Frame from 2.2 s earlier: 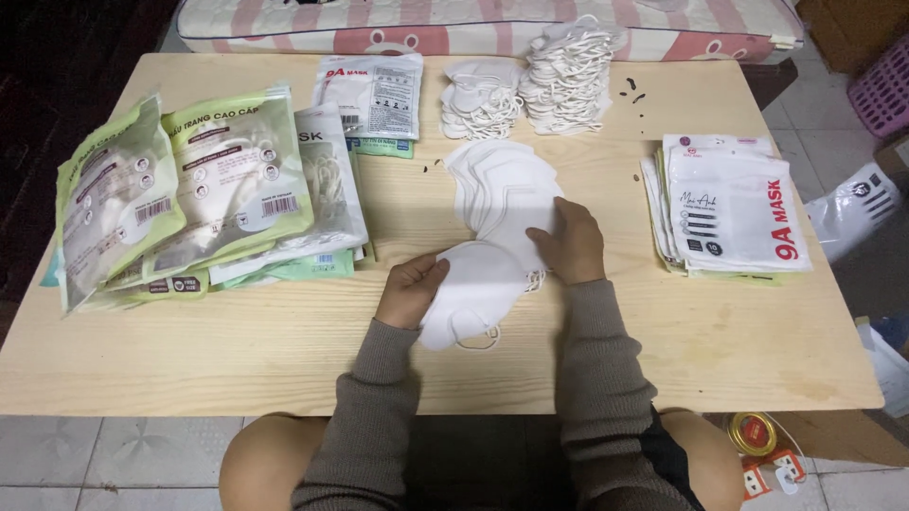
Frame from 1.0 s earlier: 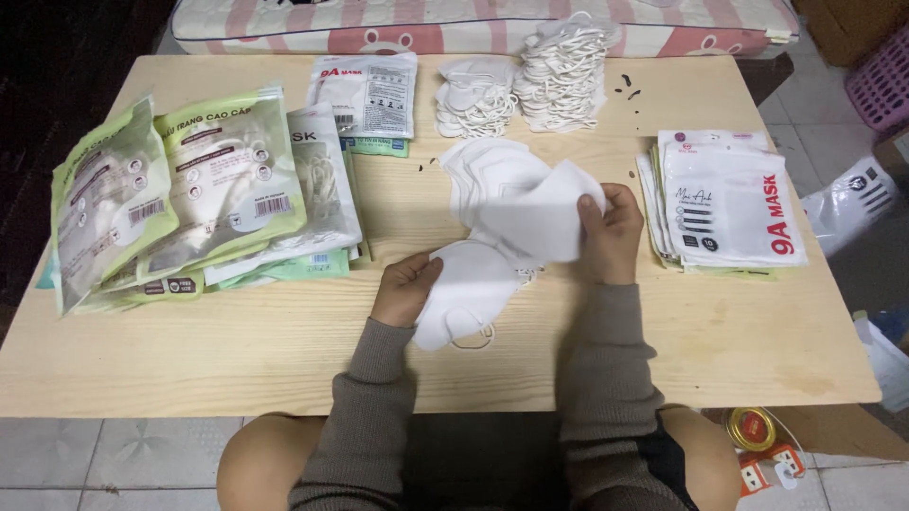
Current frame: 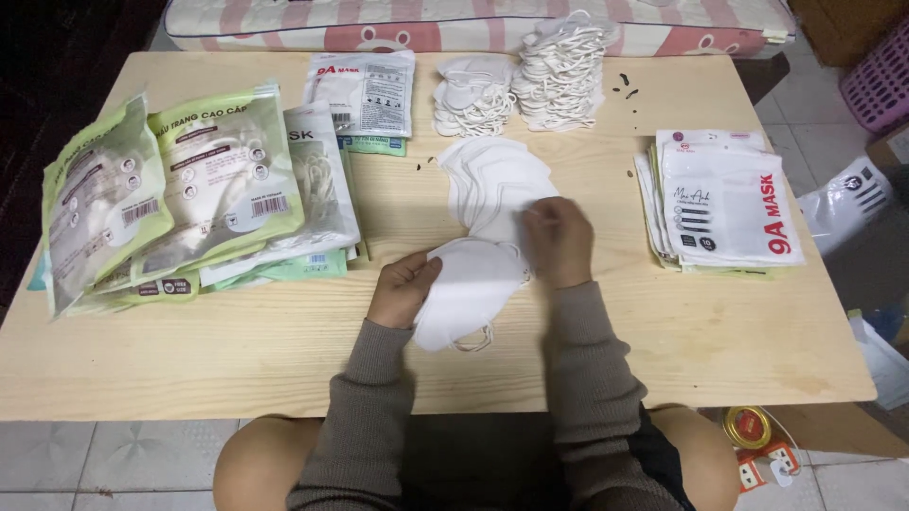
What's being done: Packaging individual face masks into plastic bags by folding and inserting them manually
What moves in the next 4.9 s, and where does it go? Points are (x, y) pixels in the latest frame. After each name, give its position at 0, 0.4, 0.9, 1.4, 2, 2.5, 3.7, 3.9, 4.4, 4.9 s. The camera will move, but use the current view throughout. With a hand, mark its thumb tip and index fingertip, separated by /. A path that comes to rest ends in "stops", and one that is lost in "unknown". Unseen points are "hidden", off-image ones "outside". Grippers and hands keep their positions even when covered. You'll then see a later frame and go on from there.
white folded face mask: (469, 291) (468, 293) (467, 295) (448, 303) hidden hidden hidden hidden hidden hidden
white folded face mask: (507, 217) (507, 217) (514, 226) (521, 258) (471, 294) (483, 291) hidden hidden hidden hidden
white folded face mask: hidden hidden hidden hidden (521, 209) (511, 222) (504, 279) (479, 289) (475, 298) (474, 298)
right hand: (529, 214)/(533, 204) (528, 231)/(550, 206) (528, 232)/(546, 211) (540, 220)/(544, 208) (472, 251)/(476, 245) (526, 228)/(549, 201) (516, 243)/(517, 224) (496, 254)/(498, 242) (480, 263)/(482, 258) (536, 231)/(568, 199)

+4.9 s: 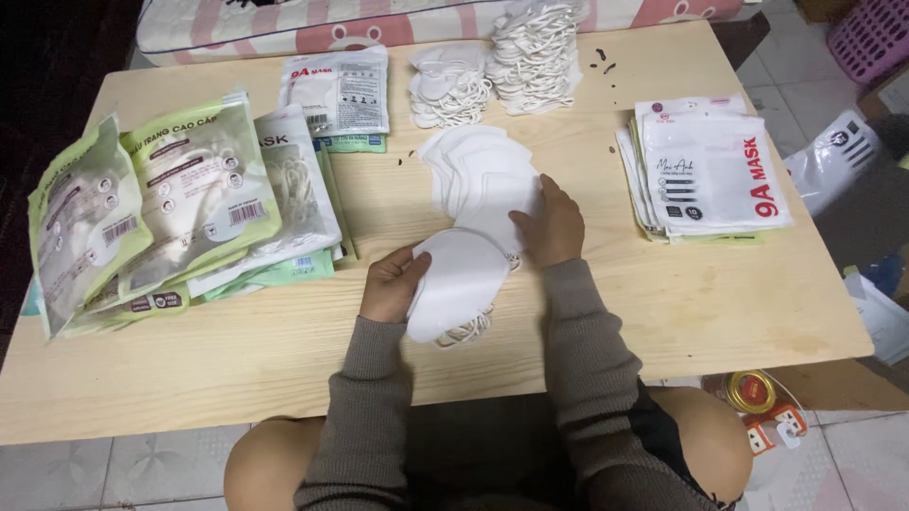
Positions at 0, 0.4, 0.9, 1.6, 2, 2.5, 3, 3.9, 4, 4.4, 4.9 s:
stack of white folded face masks: (456, 284) (455, 284) (452, 283) (454, 288) (450, 289) (459, 288) (460, 290) (452, 292) (445, 293) stops
white folded face mask: (498, 209) (497, 211) (534, 176) (463, 278) (472, 264) (462, 285) (465, 289) (458, 293) (451, 294) stops
left hand: (426, 254)/(429, 245) (424, 254)/(428, 243) (423, 254)/(425, 243) (424, 254)/(430, 245) (424, 254)/(429, 247) (437, 256)/(438, 248) (432, 261)/(432, 248) (428, 267)/(428, 256) (422, 265)/(422, 257) (419, 269)/(418, 274) (420, 270)/(421, 257)
right hand: (516, 212)/(545, 178) (526, 202)/(536, 199) (586, 177)/(597, 167) (483, 240)/(484, 227) (504, 225)/(505, 214) (467, 249)/(470, 239) (668, 203)/(671, 190) (653, 382)/(656, 375) (644, 379)/(647, 378) (666, 397)/(660, 400) (667, 398)/(670, 398)

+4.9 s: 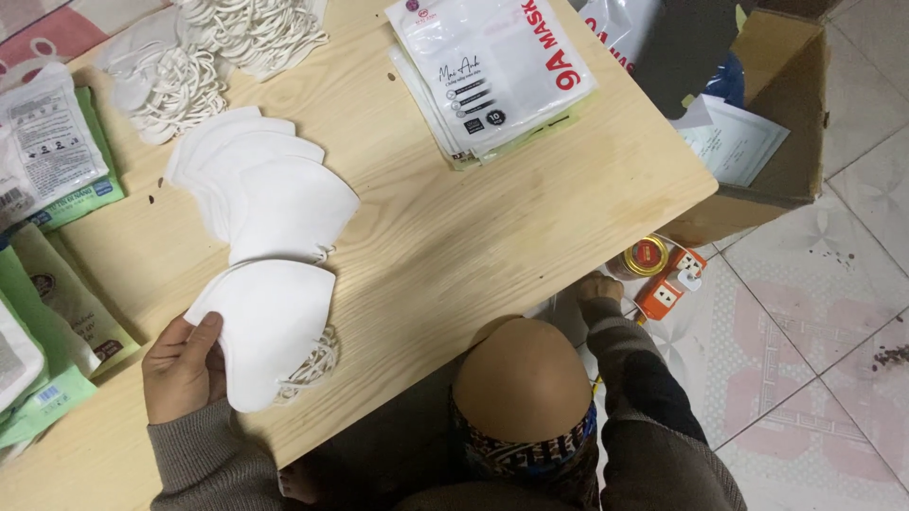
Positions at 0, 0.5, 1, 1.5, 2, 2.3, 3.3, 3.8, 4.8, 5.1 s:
stack of white folded face masks: (266, 328) (273, 322) (281, 318) (268, 328) (272, 319) (269, 326) (264, 322) (266, 321) (270, 325) (276, 321)
white folded face mask: (290, 210) (290, 210) (290, 210) (279, 208) (284, 164) (283, 307) (267, 320) (269, 320) hidden hidden
white folded face mask: hidden hidden hidden hidden hidden (168, 244) (168, 244) (186, 248) (197, 364) (207, 362)
right hand: (587, 285)/(591, 283) (596, 298)/(591, 280) (439, 247)/(441, 233) (300, 211)/(311, 152) (314, 123)/(321, 114) (269, 257)/(260, 241) (301, 193)/(305, 165) (299, 166)/(301, 158) (255, 281)/(259, 273) (282, 180)/(290, 139)

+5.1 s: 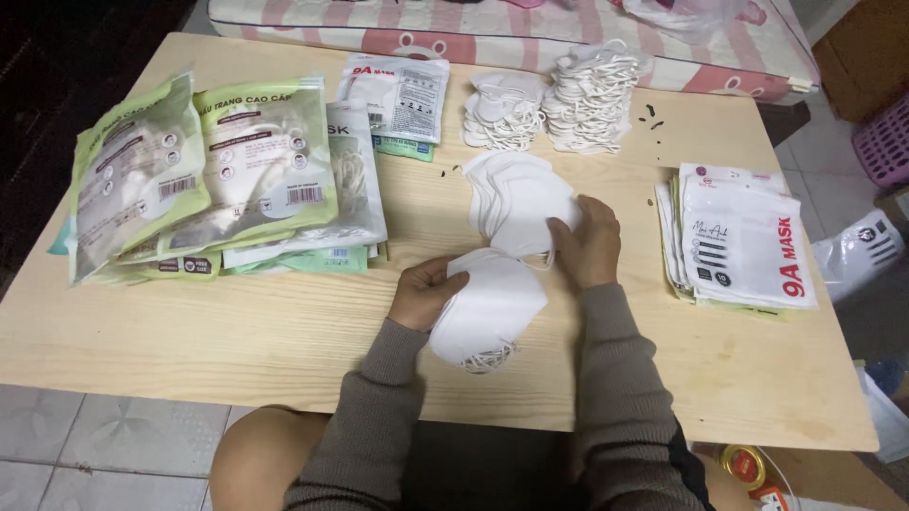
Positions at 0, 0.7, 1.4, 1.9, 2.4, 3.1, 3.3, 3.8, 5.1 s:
white folded face mask: (489, 304) (488, 305) (462, 301) hidden hidden hidden hidden hidden hidden
white folded face mask: (534, 216) (533, 218) (524, 267) (487, 292) (479, 297) (483, 306) (481, 306) (504, 307) (544, 225)
left hand: (468, 274)/(466, 261) (468, 276)/(466, 258) (451, 268)/(459, 253) (450, 261)/(457, 257) (444, 260)/(454, 261) (451, 263)/(460, 265) (451, 263)/(461, 267) (459, 268)/(465, 268) (469, 273)/(469, 272)
right hand: (555, 219)/(579, 198) (550, 226)/(581, 195) (546, 238)/(547, 221) (502, 267)/(502, 240) (495, 254)/(488, 248) (484, 282)/(486, 256) (481, 280)/(480, 257) (517, 279)/(513, 264) (520, 265)/(526, 248)

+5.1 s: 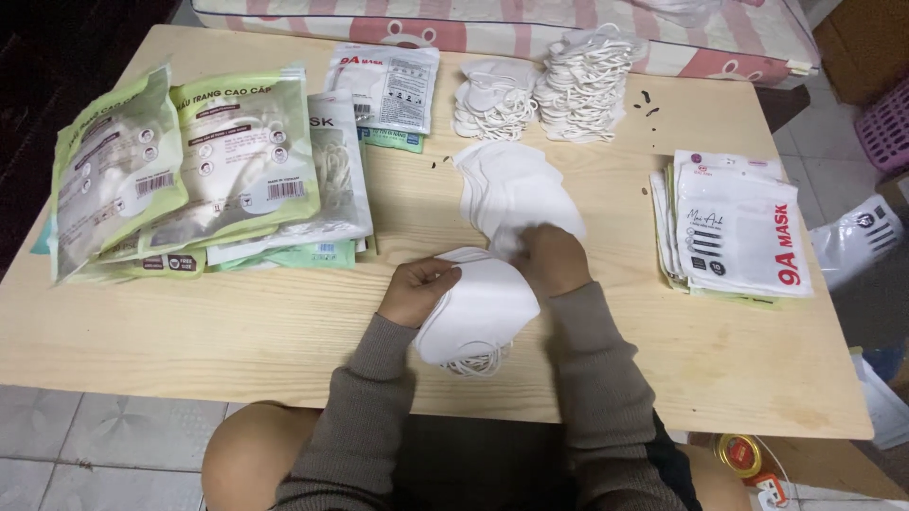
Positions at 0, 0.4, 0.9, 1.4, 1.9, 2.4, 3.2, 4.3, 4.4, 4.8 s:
white folded face mask: (537, 217) (530, 227) (573, 209) (485, 291) (478, 298) (477, 302) hidden hidden hidden hidden
white folded face mask: hidden hidden (530, 224) (530, 224) (530, 224) (528, 228) (474, 288) (474, 306) (474, 305) hidden
white folded face mask: hidden hidden hidden hidden hidden hidden (535, 208) (562, 198) (549, 219) (481, 288)
left hand: (461, 267)/(461, 266) (464, 271)/(462, 268) (460, 270)/(458, 269) (445, 258)/(451, 258) (447, 262)/(451, 260) (453, 268)/(451, 262) (444, 259)/(447, 254) (450, 270)/(450, 264) (449, 268)/(448, 263) (443, 263)/(444, 255)
right hand: (513, 258)/(519, 241) (544, 229)/(565, 199) (613, 197)/(621, 193) (508, 254)/(509, 247) (533, 219)/(540, 223) (557, 215)/(564, 210) (500, 252)/(503, 248) (597, 195)/(605, 192) (587, 204)/(588, 204) (510, 251)/(514, 249)

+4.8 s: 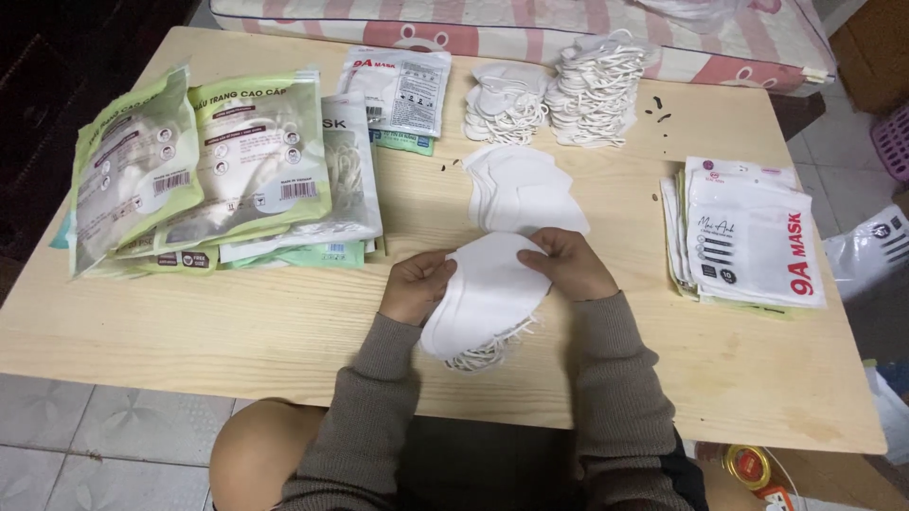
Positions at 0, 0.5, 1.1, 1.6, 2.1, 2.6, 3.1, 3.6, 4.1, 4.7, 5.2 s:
white folded face mask: (538, 206) (538, 206) (537, 220) (513, 272) (478, 291) (488, 298) (486, 303) (487, 305) stops
white folded face mask: hidden hidden hidden (526, 190) (526, 190) (526, 190) (526, 190) (526, 190) (521, 191) (509, 197) (505, 188)
left hand: (452, 265)/(454, 257) (454, 268)/(454, 259) (458, 272)/(457, 264) (451, 264)/(452, 257) (452, 258)/(452, 247) (456, 264)/(455, 254) (462, 264)/(458, 256) (461, 269)/(457, 263) (463, 270)/(458, 264) stops
right hand: (520, 255)/(523, 253) (520, 250)/(520, 249) (562, 216)/(577, 199) (529, 237)/(536, 232) (491, 255)/(499, 256) (549, 209)/(558, 202) (542, 197)/(585, 160) (526, 192)/(564, 151) (529, 199)/(535, 189) (538, 183)/(543, 179) (520, 188)/(546, 164)

